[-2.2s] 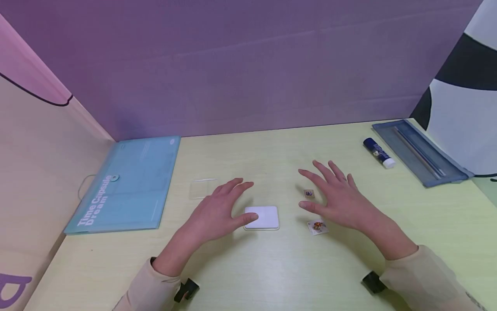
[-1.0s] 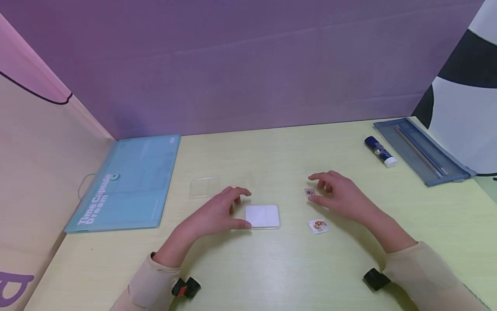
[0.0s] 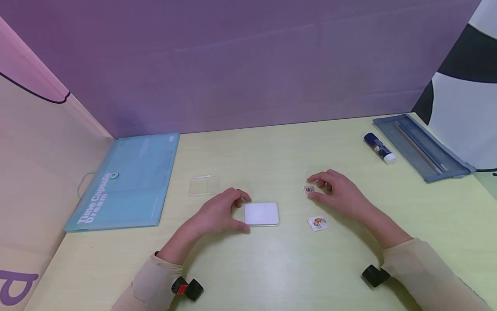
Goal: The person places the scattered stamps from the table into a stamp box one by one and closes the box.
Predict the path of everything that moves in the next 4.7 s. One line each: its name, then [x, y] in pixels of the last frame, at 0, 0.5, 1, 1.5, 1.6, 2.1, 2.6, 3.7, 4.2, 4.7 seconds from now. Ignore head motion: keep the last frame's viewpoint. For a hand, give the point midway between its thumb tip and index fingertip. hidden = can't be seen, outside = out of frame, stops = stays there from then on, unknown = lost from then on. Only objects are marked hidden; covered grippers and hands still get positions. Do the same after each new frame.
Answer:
small tan stamp: [309, 189] [308, 189] [309, 189] [309, 189] [309, 189] [309, 188] [309, 190] [308, 191] [304, 193] [298, 196]

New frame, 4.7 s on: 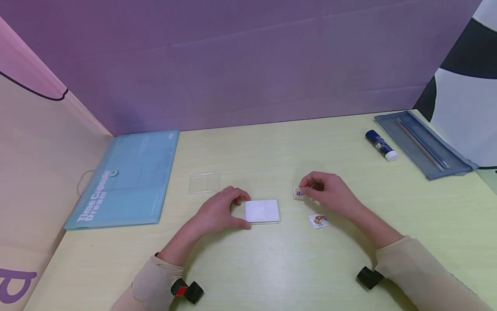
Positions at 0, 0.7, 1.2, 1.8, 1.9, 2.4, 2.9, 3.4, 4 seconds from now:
small tan stamp: [298, 194] [290, 198] [287, 200] [277, 203] [276, 204] [270, 206] stops
right hand: [310, 189] [301, 193] [298, 195] [288, 198] [286, 199] [280, 202] stops

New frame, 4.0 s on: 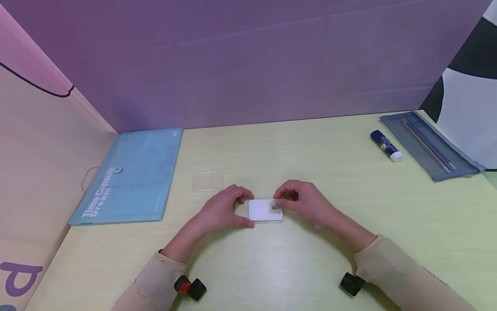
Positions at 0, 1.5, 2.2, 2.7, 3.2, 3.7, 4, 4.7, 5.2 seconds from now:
right hand: [285, 201] [304, 198] [319, 202] [325, 206] [330, 211] [327, 215] stops

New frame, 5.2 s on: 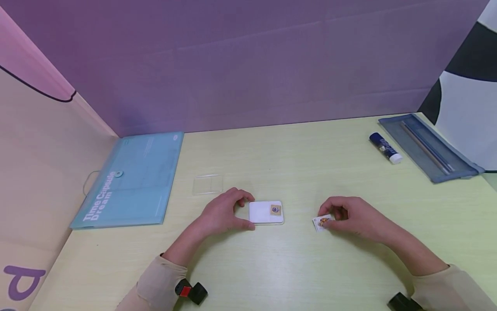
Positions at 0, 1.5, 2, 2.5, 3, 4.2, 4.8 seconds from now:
white stamp with orange picture: [322, 222] [320, 213] [314, 209] [308, 208] [295, 207] [270, 207] [264, 208]
right hand: [329, 218] [328, 207] [322, 204] [314, 203] [302, 201] [279, 201] [273, 202]

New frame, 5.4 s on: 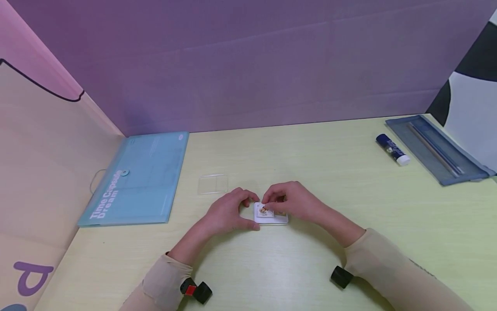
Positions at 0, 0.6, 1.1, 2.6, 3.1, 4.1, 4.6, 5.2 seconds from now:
left hand: [268, 213] [268, 213] [268, 213] [254, 195] [238, 186] [214, 179] [212, 180] [214, 183]
right hand: [274, 205] [275, 205] [274, 203] [263, 188] [258, 186] [246, 183] [241, 181] [240, 181]

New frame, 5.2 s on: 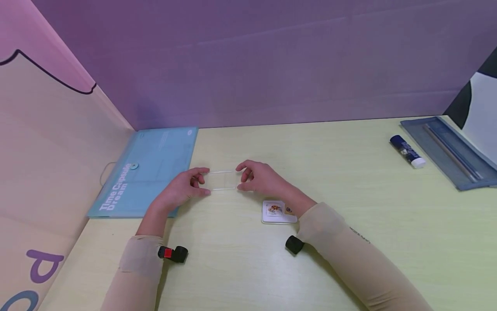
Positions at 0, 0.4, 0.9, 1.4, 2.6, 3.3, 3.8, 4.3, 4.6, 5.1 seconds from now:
clear plastic box lid: [223, 180] [223, 180] [225, 183] [226, 183] [230, 182] [245, 184] [256, 189] [266, 194] [270, 198] [278, 203]
left hand: [222, 180] [222, 180] [224, 182] [225, 183] [229, 180] [242, 183] [251, 188] [260, 192] [265, 195] [271, 201]
right hand: [248, 179] [248, 179] [248, 181] [248, 182] [253, 179] [268, 183] [278, 187] [289, 193] [294, 197] [301, 203]

